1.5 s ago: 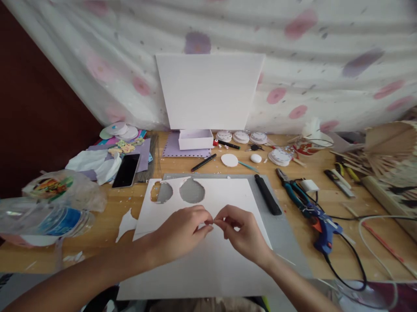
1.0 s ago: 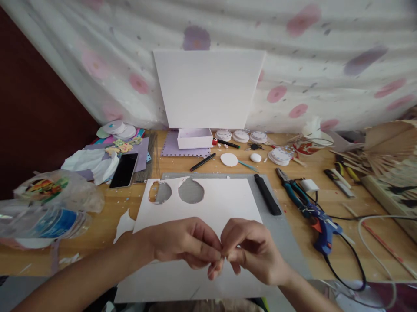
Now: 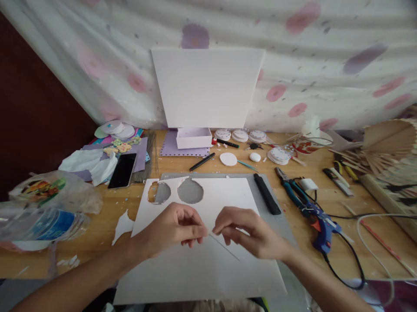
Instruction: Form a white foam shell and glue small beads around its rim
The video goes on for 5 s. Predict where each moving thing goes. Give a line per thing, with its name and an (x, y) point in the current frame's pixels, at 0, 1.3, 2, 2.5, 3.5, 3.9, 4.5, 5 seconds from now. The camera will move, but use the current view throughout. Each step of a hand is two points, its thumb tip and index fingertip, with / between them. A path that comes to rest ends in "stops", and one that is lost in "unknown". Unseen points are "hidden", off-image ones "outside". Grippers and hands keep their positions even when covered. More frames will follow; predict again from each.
thin twisted metal wire: (214, 237) (222, 249) (217, 227) (214, 219) (216, 213) (217, 220) (232, 225) (242, 218)
left hand: (211, 235)/(204, 237) (209, 249)/(214, 264) (215, 230)/(210, 235) (201, 221)/(208, 218) (199, 213)/(204, 212) (204, 217)/(210, 216) (150, 163)/(139, 162) (138, 158)/(118, 159)
right hand: (225, 233)/(215, 237) (221, 229)/(219, 249) (226, 234)/(227, 239) (228, 213)/(223, 223) (235, 205)/(227, 210) (224, 234)/(229, 230) (253, 222)/(249, 224) (264, 220)/(259, 225)

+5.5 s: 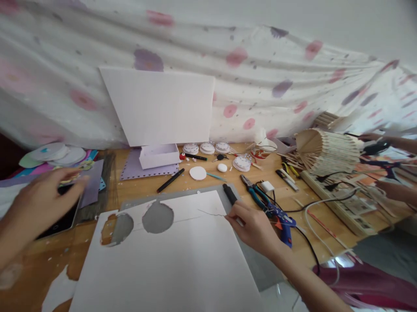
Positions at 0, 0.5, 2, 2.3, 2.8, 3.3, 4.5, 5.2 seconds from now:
thin twisted metal wire: (213, 215) (198, 228) (188, 249) (179, 253) (177, 269) (178, 265) (175, 262) (175, 257)
right hand: (229, 217)/(230, 222) (211, 227)/(209, 229) (199, 245)/(201, 253) (191, 259)/(188, 255) (195, 261)/(191, 270) (193, 259)/(196, 269) (188, 256)/(182, 254) (189, 268)/(191, 273)

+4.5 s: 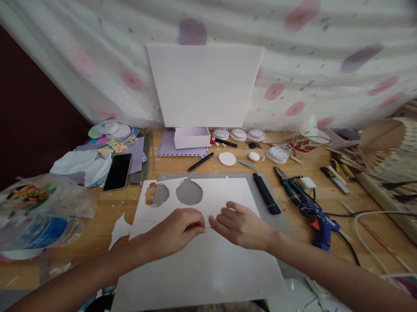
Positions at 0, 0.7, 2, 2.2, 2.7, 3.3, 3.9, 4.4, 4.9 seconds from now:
thin twisted metal wire: (208, 227) (210, 223) (210, 217) (211, 223) (217, 235) (213, 215) (213, 225) (212, 227) (209, 213)
left hand: (202, 227)/(200, 233) (192, 222)/(199, 217) (191, 215)/(196, 213) (191, 219)/(196, 215) (206, 248)/(201, 253) (192, 214)/(195, 214) (188, 221)/(197, 215) (192, 224)/(193, 230) (184, 213)/(189, 214)
right hand: (220, 226)/(213, 223) (223, 234)/(222, 239) (226, 217)/(226, 230) (227, 233)/(228, 238) (236, 230)/(238, 234) (240, 220)/(232, 219) (233, 233)/(233, 240) (232, 232)/(235, 236) (227, 211)/(224, 212)

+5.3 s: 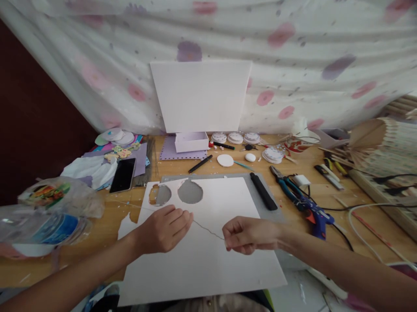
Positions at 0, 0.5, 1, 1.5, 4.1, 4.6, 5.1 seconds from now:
thin twisted metal wire: (208, 231) (221, 246) (203, 247) (198, 246) (236, 202) (245, 225) (249, 222)
clear plastic water bottle with blue label and cap: (40, 228) (40, 228) (40, 228) (40, 228) hidden (190, 230) (191, 229)
left hand: (186, 224)/(192, 220) (205, 267)/(202, 269) (186, 257)/(179, 262) (178, 256)/(172, 260) unknown
right hand: (225, 246)/(232, 248) (239, 231)/(246, 239) (224, 241)/(229, 246) (221, 238)/(217, 238) (276, 231)/(267, 221) (289, 239)/(275, 231) (289, 231)/(274, 227)

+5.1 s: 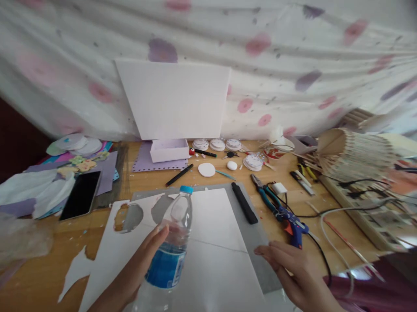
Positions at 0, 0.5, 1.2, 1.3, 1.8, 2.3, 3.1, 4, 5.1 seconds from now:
thin twisted metal wire: (229, 249) (229, 249) (191, 208) (187, 210) (189, 225) (187, 220) (186, 224) (188, 255) (174, 268)
clear plastic water bottle with blue label and cap: (163, 264) (171, 257) (174, 240) (170, 234) (166, 231) (167, 232) (168, 242) (169, 288) (158, 310)
right hand: (271, 259)/(256, 255) (265, 246)/(253, 250) (203, 190)/(207, 197) (204, 199)/(206, 206) (208, 250)/(201, 251) (199, 239)/(193, 244) (199, 243)/(192, 253) (202, 268)/(200, 289) (184, 275)/(203, 308)

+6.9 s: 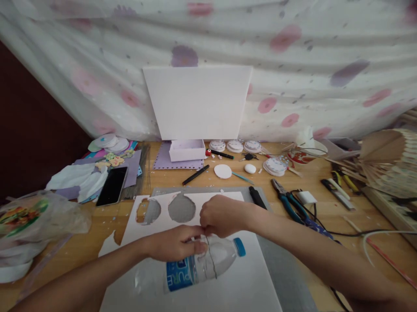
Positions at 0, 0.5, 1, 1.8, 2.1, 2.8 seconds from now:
thin twisted metal wire: (212, 257) (206, 244) (194, 244) (196, 261) (195, 249) (188, 240)
clear plastic water bottle with blue label and cap: (188, 267) (177, 272) (172, 271) (180, 288) (182, 275) (170, 270)
left hand: (208, 246)/(217, 242) (203, 238)/(207, 232) (187, 235)/(192, 229) (183, 246)/(188, 256) (188, 239)/(193, 245) (182, 228)/(192, 233)
right hand: (209, 229)/(211, 229) (216, 230)/(212, 235) (206, 237)/(212, 241) (213, 259)/(196, 227) (209, 243)/(196, 221) (201, 230)/(191, 217)

